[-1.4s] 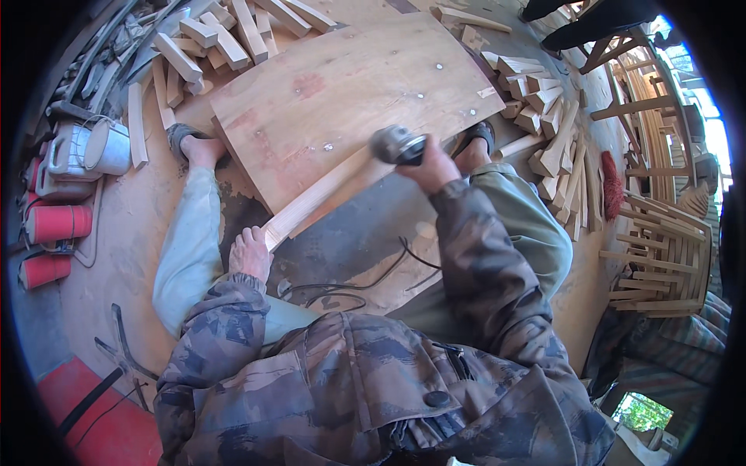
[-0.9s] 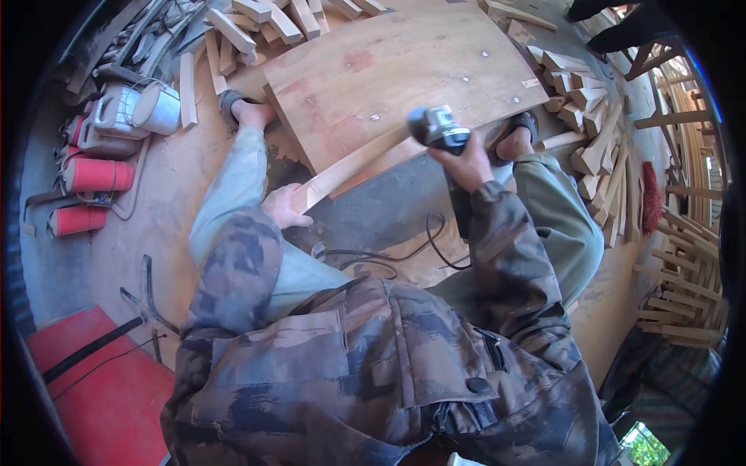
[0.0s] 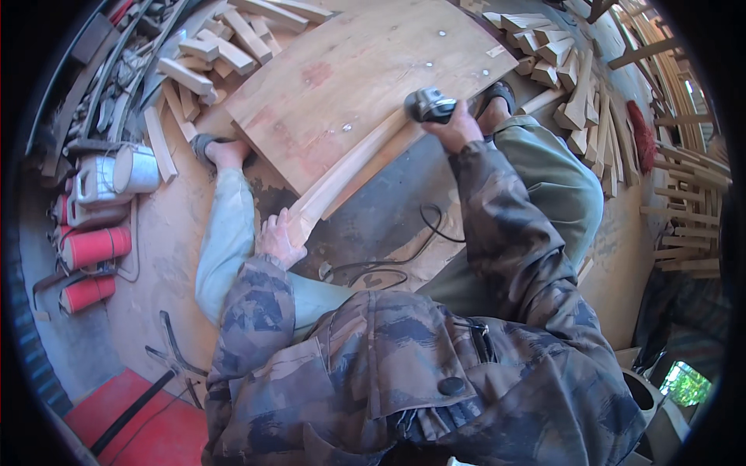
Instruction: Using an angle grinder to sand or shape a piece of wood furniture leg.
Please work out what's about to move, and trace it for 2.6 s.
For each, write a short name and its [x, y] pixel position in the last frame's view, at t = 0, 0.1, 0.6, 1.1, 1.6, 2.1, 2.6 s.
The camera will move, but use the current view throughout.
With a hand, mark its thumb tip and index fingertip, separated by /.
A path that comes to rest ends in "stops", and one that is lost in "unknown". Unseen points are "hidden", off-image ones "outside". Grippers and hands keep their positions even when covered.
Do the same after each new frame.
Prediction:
black and silver angle grinder: [431, 107] [404, 129] [433, 109] [373, 152] [441, 109] [368, 165] [361, 164]
left hand: [299, 249]/[282, 208] [301, 251]/[283, 209] [305, 255]/[281, 212] [289, 250]/[279, 210] [300, 237]/[266, 196] [305, 236]/[277, 211] [300, 238]/[275, 210]
right hand: [422, 129]/[451, 110] [402, 153]/[428, 128] [431, 133]/[452, 111] [381, 174]/[395, 140] [431, 125]/[462, 114] [372, 191]/[390, 151] [368, 190]/[386, 144]

